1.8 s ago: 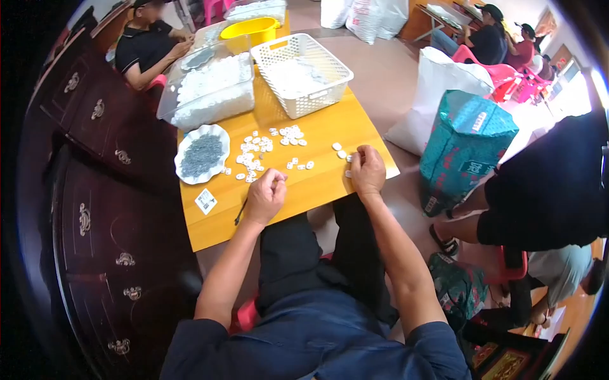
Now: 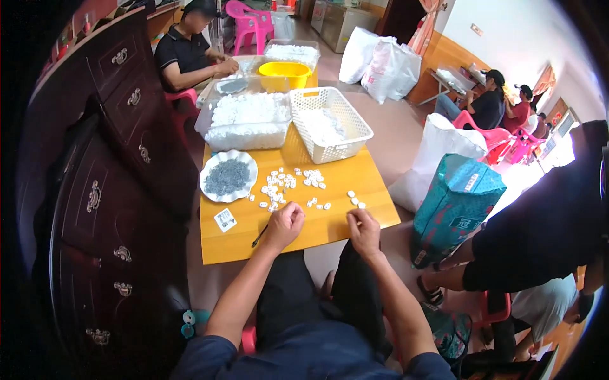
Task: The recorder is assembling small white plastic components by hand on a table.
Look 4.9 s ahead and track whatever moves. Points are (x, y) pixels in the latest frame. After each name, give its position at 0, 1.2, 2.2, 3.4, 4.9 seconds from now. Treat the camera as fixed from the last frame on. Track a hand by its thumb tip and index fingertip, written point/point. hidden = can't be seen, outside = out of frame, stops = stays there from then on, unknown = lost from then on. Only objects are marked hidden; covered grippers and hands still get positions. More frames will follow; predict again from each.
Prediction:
left hand: (301, 213)/(299, 215) (300, 226)/(299, 226) (321, 236)/(319, 230) (320, 236)/(319, 230) (318, 208)/(318, 205)
right hand: (351, 214)/(352, 213) (329, 231)/(328, 227) (330, 239)/(334, 235) (327, 239)/(331, 236) (330, 234)/(332, 232)

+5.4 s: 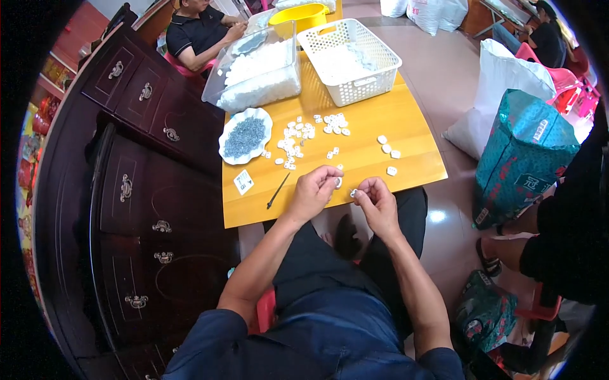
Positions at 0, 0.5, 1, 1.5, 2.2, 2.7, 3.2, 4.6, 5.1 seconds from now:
small white plastic insert: (338, 182) (344, 187) (347, 189) (349, 191) (353, 194) (355, 194) (353, 197) (354, 199) (362, 191)
left hand: (335, 179)/(341, 175) (339, 184)/(349, 179) (342, 187)/(351, 181) (344, 188)/(348, 185) (350, 190)/(352, 186) (357, 207)/(358, 183) (353, 205)/(355, 192) (355, 201)/(357, 192) (343, 196)/(341, 182)
right hand: (358, 192)/(360, 190) (356, 195)/(360, 191) (357, 195)/(360, 191) (356, 195)/(360, 192) (357, 194)/(360, 189) (359, 195)/(355, 195) (361, 193)/(355, 198) (361, 196)/(357, 202) (371, 189)/(367, 196)

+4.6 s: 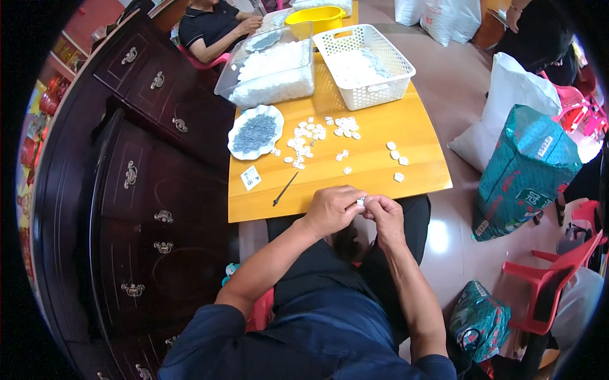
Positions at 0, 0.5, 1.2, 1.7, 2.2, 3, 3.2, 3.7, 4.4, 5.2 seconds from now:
small white plastic housing: (361, 201) (368, 195) (381, 175) (381, 174) (378, 173) stops
small white plastic insert: (361, 201) (368, 194) (381, 175) (381, 174) (378, 173) stops
small white plastic housing: (277, 152) (277, 152) (277, 152) (277, 152) (277, 152) (277, 152) (277, 152) (277, 152) (290, 168) (307, 189)
left hand: (361, 204)/(364, 195) (350, 198)/(349, 184) (273, 160)/(269, 152) (266, 158)/(264, 151) (278, 159)/(279, 146) (278, 168)/(277, 168) (277, 167)/(276, 168) (269, 170)/(267, 169) (271, 172)/(269, 170) (307, 188)/(304, 187)
right hand: (367, 199)/(363, 205) (377, 193)/(373, 200) (389, 171)/(392, 175) (389, 171)/(392, 176) (386, 171)/(391, 175) (388, 168)/(392, 170) (387, 168)/(390, 167) (293, 159)/(293, 151) (289, 156)/(292, 155) (319, 183)/(314, 184)

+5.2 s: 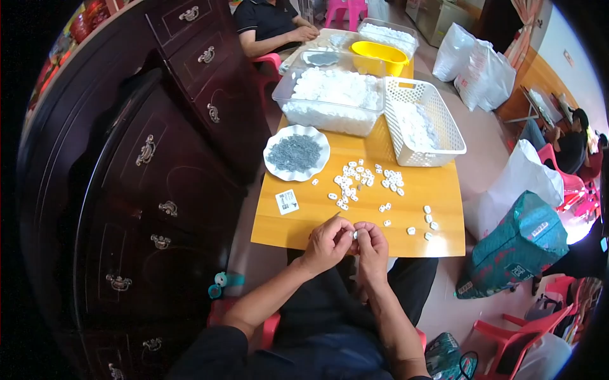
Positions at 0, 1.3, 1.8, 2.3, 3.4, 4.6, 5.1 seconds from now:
small white plastic housing: (355, 235) (376, 250) (376, 251) (376, 251) (375, 251) (383, 250) (383, 250)
small white plastic insert: (333, 196) (333, 196) (333, 196) (333, 196) (333, 196) (331, 197) (366, 242)
left hand: (350, 231)/(348, 230) (364, 248)/(365, 245) (365, 247)/(368, 236) (366, 248)/(369, 236) (369, 248)/(374, 237) (329, 197)/(328, 194) (362, 244)/(367, 235)
right hand: (360, 228)/(355, 228) (374, 251)/(374, 246) (374, 252)/(374, 248) (375, 252)/(375, 248) (375, 252)/(374, 248) (383, 250)/(381, 244) (382, 250)/(380, 246)

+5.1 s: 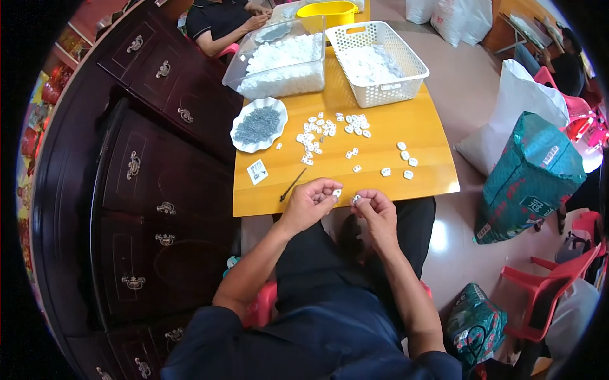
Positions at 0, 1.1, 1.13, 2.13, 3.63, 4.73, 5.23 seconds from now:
small white plastic housing: (356, 199) (356, 199) (356, 199) (354, 201) (350, 204) (345, 218) (353, 219)
small white plastic insert: (337, 193) (340, 196) (340, 196) (345, 198) (349, 203) (343, 217) (348, 225)
left hand: (335, 197)/(340, 187) (337, 198)/(341, 189) (337, 197)/(340, 188) (343, 203)/(347, 192) (352, 209)/(355, 192) (346, 224)/(349, 211) (348, 228)/(344, 225)
right hand: (358, 199)/(357, 195) (359, 200)/(357, 196) (359, 200)/(357, 196) (356, 202)/(354, 197) (359, 198)/(352, 201) (352, 215)/(344, 218) (357, 220)/(351, 220)

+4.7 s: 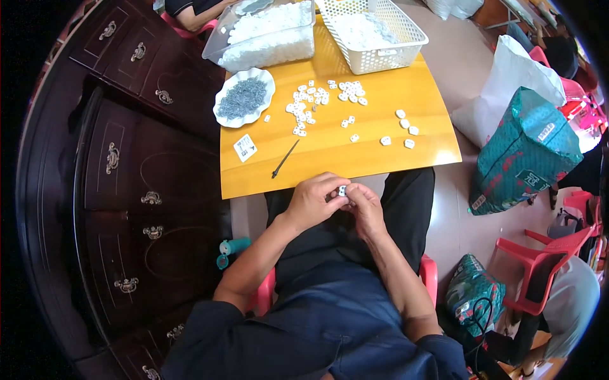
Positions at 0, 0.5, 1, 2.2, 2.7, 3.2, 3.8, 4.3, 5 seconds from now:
small white plastic housing: (343, 192) (350, 193) (351, 193) (348, 194) (346, 196) (350, 187) (352, 177) (360, 182) (352, 176)
small white plastic insert: (342, 191) (347, 199) (346, 202) (342, 199) (342, 202) (335, 190) (305, 152) stops
thin black pick tool: (285, 159) (285, 159) (285, 159) (285, 159) (285, 159) (285, 159) (288, 152) (277, 156) (331, 188)
left hand: (344, 199)/(347, 184) (346, 202)/(342, 199) (347, 203)/(342, 205) (341, 200)/(339, 197) (340, 203)/(339, 205) (333, 192)/(332, 196) (296, 162)/(290, 156) (280, 157)/(275, 154) (325, 188)/(326, 183)
right hand: (350, 188)/(341, 191) (354, 194)/(348, 194) (356, 193)/(349, 194) (352, 196)/(345, 201) (351, 197)/(344, 203) (354, 188)/(347, 192) (358, 177)/(350, 183) (366, 180)/(358, 185) (358, 177)/(349, 181)

